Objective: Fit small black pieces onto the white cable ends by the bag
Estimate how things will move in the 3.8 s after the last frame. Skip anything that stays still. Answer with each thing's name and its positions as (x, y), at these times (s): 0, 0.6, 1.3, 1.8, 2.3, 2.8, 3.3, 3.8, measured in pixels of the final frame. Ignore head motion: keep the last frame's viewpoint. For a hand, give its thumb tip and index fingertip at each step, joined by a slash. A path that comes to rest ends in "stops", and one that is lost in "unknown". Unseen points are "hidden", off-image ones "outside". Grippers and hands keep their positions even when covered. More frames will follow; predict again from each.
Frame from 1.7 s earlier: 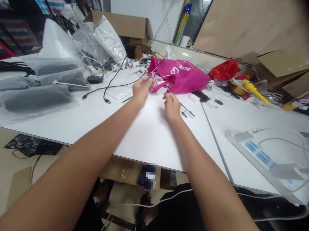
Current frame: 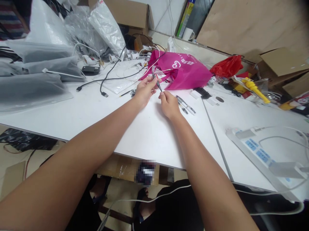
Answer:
pen with grey grip: (159, 85) (163, 89) stops
left hand: (158, 77)/(157, 79) (164, 85)/(164, 86) (163, 82)/(160, 82) (162, 82)/(159, 81) (164, 84)/(160, 82) (164, 79)/(164, 84) (165, 78)/(166, 84) (165, 78)/(167, 83)
right hand: (161, 92)/(160, 99) (160, 91)/(159, 96) (156, 87)/(157, 98) (157, 88)/(162, 95) (157, 86)/(160, 96) (155, 87)/(160, 96) (158, 83)/(161, 94) (159, 83)/(162, 94)

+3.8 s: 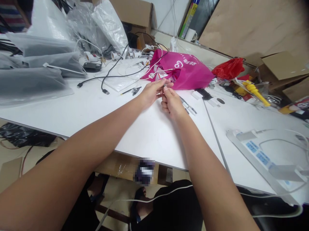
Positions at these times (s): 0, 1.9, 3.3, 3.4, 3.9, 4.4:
pen with grey grip: (164, 89) (164, 88) (179, 89) (180, 89) (176, 99) (174, 99)
left hand: (168, 77)/(169, 83) (167, 76)/(168, 84) (175, 103)/(176, 94) (172, 100)/(173, 96) (168, 101)/(171, 102) (161, 92)/(163, 85)

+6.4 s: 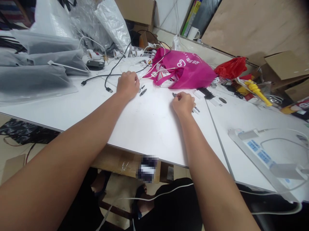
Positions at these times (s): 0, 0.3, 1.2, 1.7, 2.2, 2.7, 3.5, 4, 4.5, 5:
small black and clear pen tip piece: (141, 89) (148, 88) (151, 88) (153, 89) (156, 90) (160, 91) (163, 90) (168, 93) (164, 93) (171, 94)
left hand: (138, 82)/(138, 82) (144, 89)/(143, 89) (141, 88)/(143, 85) (144, 83)/(144, 82) (155, 86)/(157, 86) (158, 92)/(161, 92) (160, 93)/(164, 93) (168, 99)/(171, 90) (165, 97)/(166, 96) (170, 94)/(169, 90)
right hand: (178, 99)/(175, 97) (177, 99)/(175, 97) (176, 98)/(174, 97) (175, 97)/(172, 96) (170, 99)/(168, 97) (172, 100)/(169, 99) (171, 94)/(170, 93) (168, 89)/(169, 92) (165, 92)/(166, 93) (173, 91)/(173, 91)

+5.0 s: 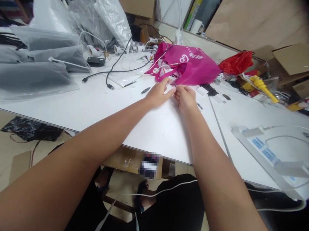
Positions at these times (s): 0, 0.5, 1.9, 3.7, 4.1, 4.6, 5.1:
thin black pen refill: (129, 84) (129, 84) (129, 84) (129, 84) (130, 86) (131, 87) (154, 82)
small black and clear pen tip piece: (174, 90) (168, 89) (168, 86) hidden hidden hidden hidden
left hand: (173, 90)/(171, 87) (167, 83)/(164, 92) (169, 82)/(165, 91) (143, 63)/(139, 67) (133, 85)/(131, 82) (139, 88)/(128, 83) (152, 84)/(150, 84)
right hand: (175, 88)/(176, 87) (166, 87)/(169, 89) (167, 81)/(170, 84) (161, 91)/(163, 97) (163, 90)/(163, 96) (163, 90)/(163, 96) (165, 76)/(163, 85)

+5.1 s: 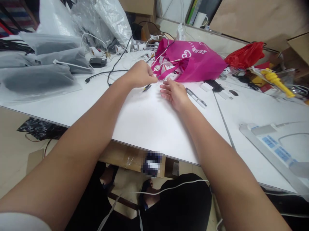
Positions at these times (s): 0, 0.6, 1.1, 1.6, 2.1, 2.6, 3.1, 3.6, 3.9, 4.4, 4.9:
thin black pen refill: (154, 80) (163, 82) (178, 77) (169, 76) (169, 76) (168, 73) (155, 68) (155, 65) (145, 62) hidden hidden
left hand: (152, 81)/(150, 82) (163, 86)/(159, 85) (169, 79)/(164, 90) (174, 83)/(166, 88) (176, 79)/(171, 87) (170, 77)/(167, 83) (159, 67)/(158, 76) (157, 67)/(159, 73) (149, 66)/(151, 71) (153, 69)/(155, 74) unknown
right hand: (165, 73)/(164, 82) (161, 77)/(164, 82) (187, 66)/(183, 77) (172, 68)/(172, 79) (172, 66)/(171, 75) (171, 68)/(169, 74) (162, 79)/(162, 94) (165, 152)/(160, 160) (160, 131)/(162, 143) (161, 91)/(162, 92) (157, 94)/(156, 89)

